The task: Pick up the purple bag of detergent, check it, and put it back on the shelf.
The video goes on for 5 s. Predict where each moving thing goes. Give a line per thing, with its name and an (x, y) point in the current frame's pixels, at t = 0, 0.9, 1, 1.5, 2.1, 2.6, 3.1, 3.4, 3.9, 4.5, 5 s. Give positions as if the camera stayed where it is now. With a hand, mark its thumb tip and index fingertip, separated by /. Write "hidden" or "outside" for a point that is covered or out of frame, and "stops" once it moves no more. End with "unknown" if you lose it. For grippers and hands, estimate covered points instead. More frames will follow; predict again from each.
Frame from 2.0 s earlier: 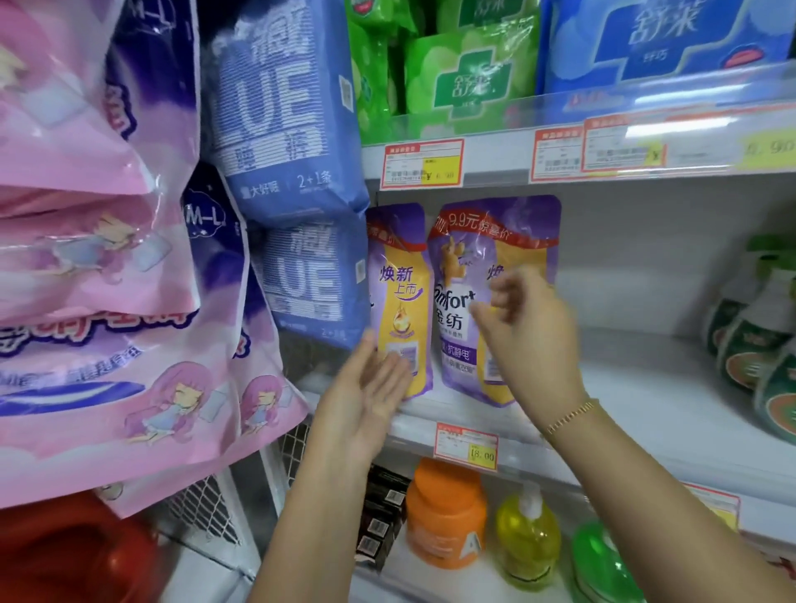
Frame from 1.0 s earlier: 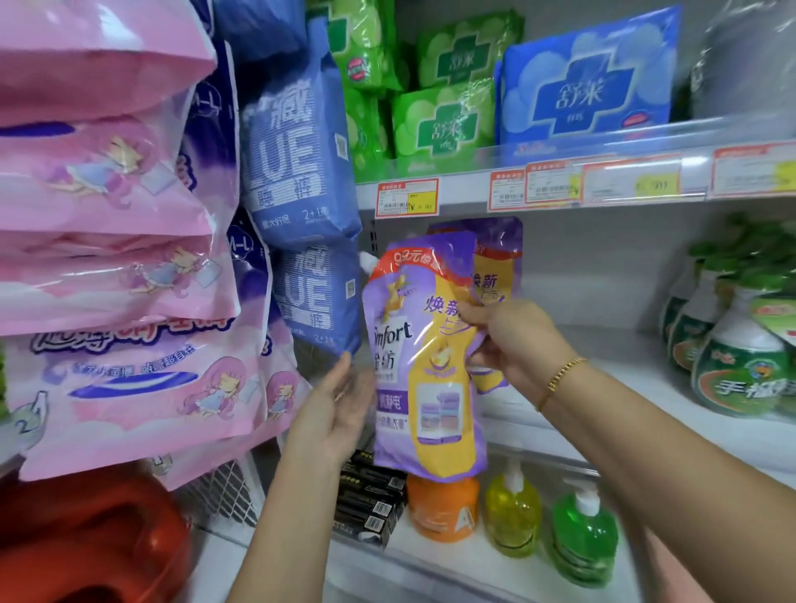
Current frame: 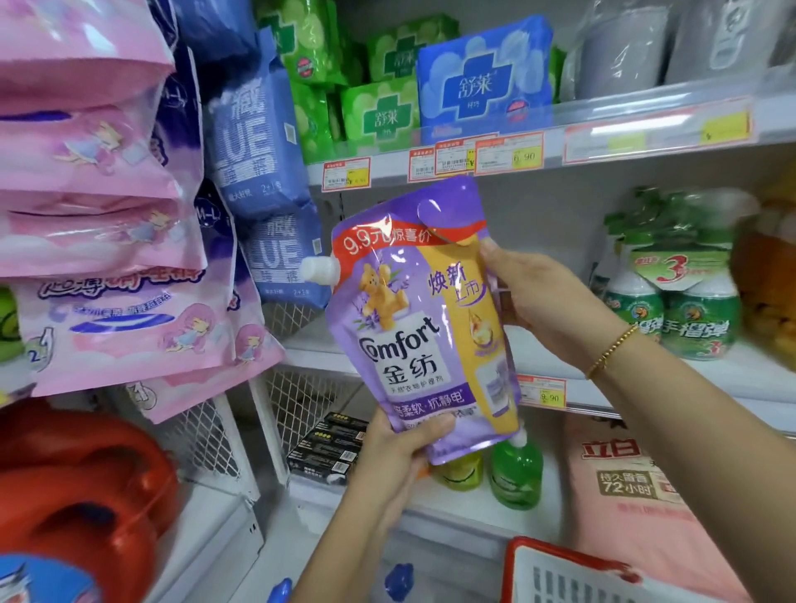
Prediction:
purple Comfort detergent pouch: (420, 321) (426, 313) (408, 331) (386, 314) (384, 326) (403, 272) (397, 321) (393, 354) (388, 348) (408, 362) (407, 273)
left hand: (462, 429)/(441, 376) (396, 355)/(428, 343) (387, 370)/(432, 350) (405, 327)/(385, 298) (372, 314)/(380, 298) (298, 292)/(377, 257) (373, 348)/(371, 323) (352, 346)/(381, 358) (370, 360)/(359, 339) (390, 386)/(378, 344) (359, 303)/(332, 263)
right hand: (469, 244)/(455, 280) (474, 409)/(478, 319) (465, 410)/(462, 325) (398, 415)/(467, 310) (463, 349)/(501, 284) (428, 413)/(451, 311) (486, 359)/(402, 393) (477, 347)/(384, 446) (424, 403)/(399, 421) (370, 448)/(394, 462) (399, 311)/(402, 301)

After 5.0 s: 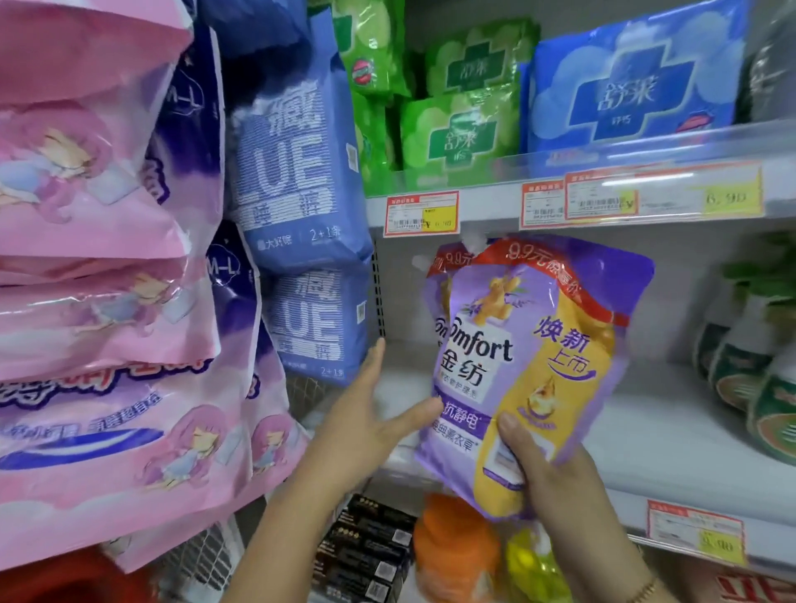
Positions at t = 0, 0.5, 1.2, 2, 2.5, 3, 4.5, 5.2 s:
purple Comfort detergent pouch: (522, 367) (407, 340) (380, 335) (393, 330) (392, 332) (457, 325) stops
purple Comfort detergent pouch: (445, 274) (445, 274) (445, 274) (445, 274) (480, 325) (481, 334) stops
twin pack of white cleaner bottles with blue caps: hidden hidden hidden hidden hidden hidden (742, 565) (636, 341)
left hand: (442, 405)/(385, 331) (436, 455)/(400, 364) (395, 405)/(376, 360) (407, 403)/(373, 409) (403, 405)/(357, 399) (383, 516)/(369, 573) outside/(633, 497) (622, 354)/(589, 316)
right hand: (501, 417)/(495, 394) (399, 364)/(409, 359) (380, 376)/(379, 360) (506, 375)/(555, 347) (485, 412)/(470, 383) (528, 426)/(557, 451) outside (698, 375)/(723, 362)

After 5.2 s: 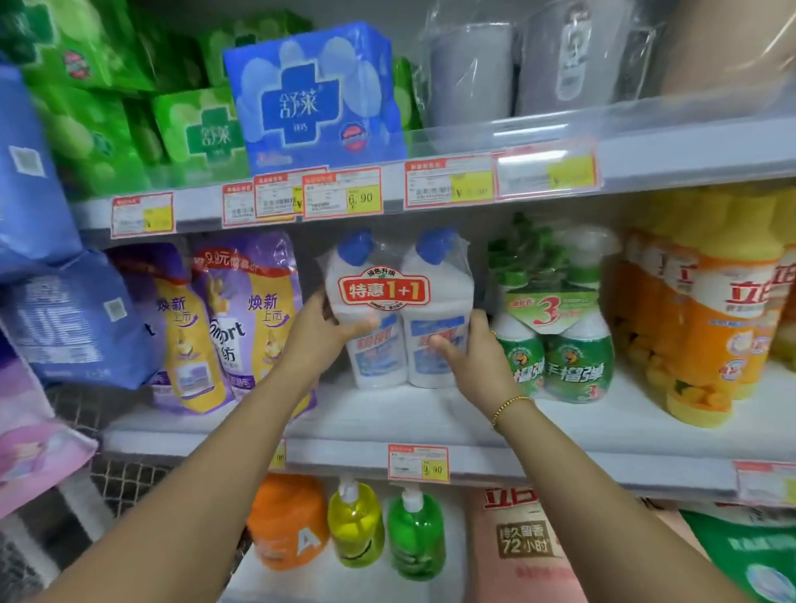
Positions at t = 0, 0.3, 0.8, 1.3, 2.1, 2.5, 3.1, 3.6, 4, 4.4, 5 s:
twin pack of white cleaner bottles with blue caps: (398, 313) (395, 297) (414, 271) (414, 267) (377, 343) (377, 343) (377, 343) (377, 343) hidden hidden hidden
twin pack of white cleaner bottles with blue caps: hidden hidden hidden hidden outside outside (237, 395) (397, 315) (402, 284) (404, 275) (408, 271)
left hand: (374, 327)/(355, 296) (389, 346)/(369, 324) (408, 313)/(388, 302) (400, 325)/(391, 324) outside outside (246, 455)/(198, 409) (382, 358)/(354, 327) (393, 334)/(377, 306) (405, 326)/(392, 315) (342, 395)/(328, 443)
right hand: (430, 337)/(450, 325) (431, 358)/(445, 344) (434, 376)/(440, 382) (438, 377)/(443, 384) outside outside (280, 378)/(293, 287) (431, 390)/(452, 357) (418, 386)/(427, 346) (423, 379)/(433, 378) (421, 379)/(440, 394)

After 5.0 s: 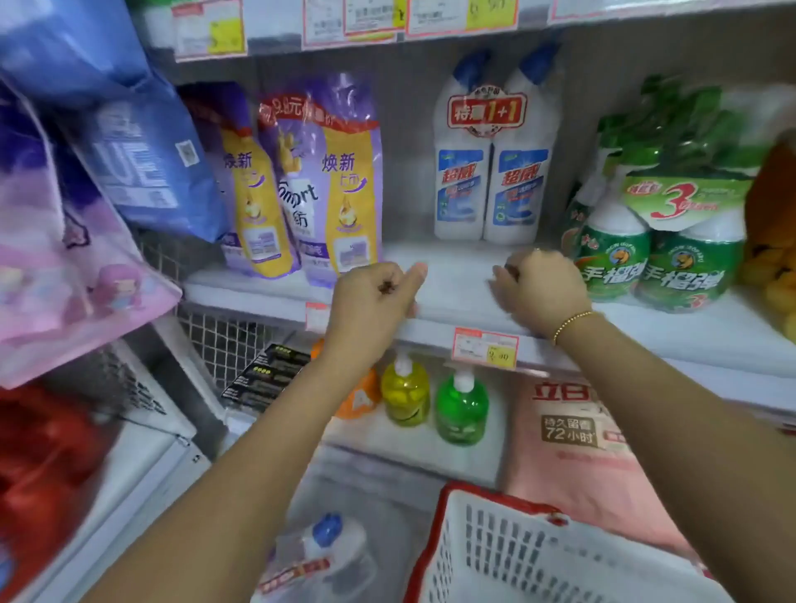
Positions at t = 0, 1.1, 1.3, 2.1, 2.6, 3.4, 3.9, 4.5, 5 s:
twin pack of white cleaner bottles with blue caps: hidden outside (265, 538) (485, 210) (477, 178) (488, 168) (497, 171) stops
twin pack of white cleaner bottles with blue caps: (311, 566) (311, 566) (311, 566) (311, 566) (311, 566) (311, 566) (311, 566) outside (199, 450)
left hand: (421, 268)/(403, 313) outside/(247, 587) (268, 581)/(240, 534) (455, 258)/(430, 216) (464, 210)/(449, 190) (452, 218)/(441, 213) (206, 568)/(186, 536) outside (217, 463)/(193, 408)
right hand: (499, 266)/(516, 285) (267, 586)/(271, 548) (248, 574)/(260, 505) (538, 263)/(555, 233) (494, 268)/(531, 230) (508, 266)/(517, 282) (314, 463)/(318, 438) (233, 589)/(245, 526) (344, 413)/(357, 373)

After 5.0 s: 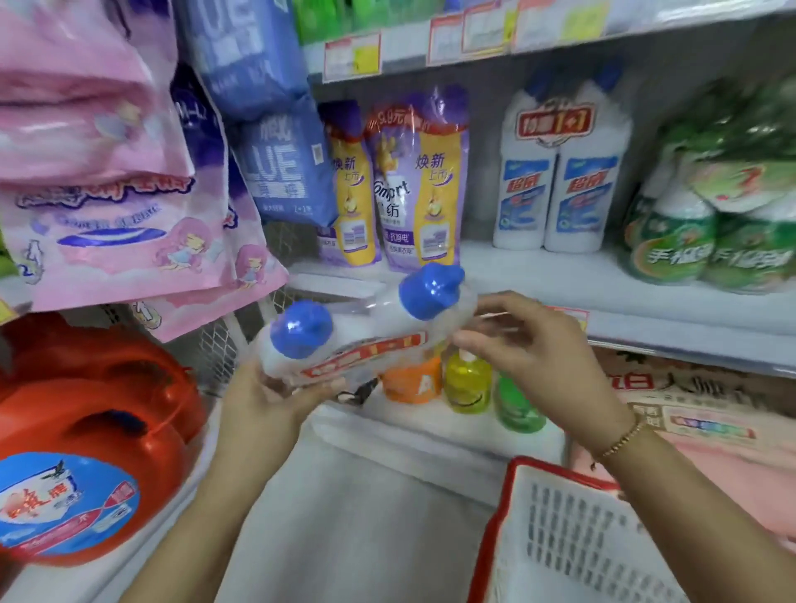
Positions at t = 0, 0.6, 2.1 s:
twin pack of white cleaner bottles with blue caps: (367, 342) (662, 137) (584, 149)
left hand: (340, 391)/(322, 348) (542, 224)/(528, 187) (526, 224)/(512, 198)
right hand: (451, 344)/(458, 318) (630, 238)/(635, 232) (599, 270)/(620, 213)

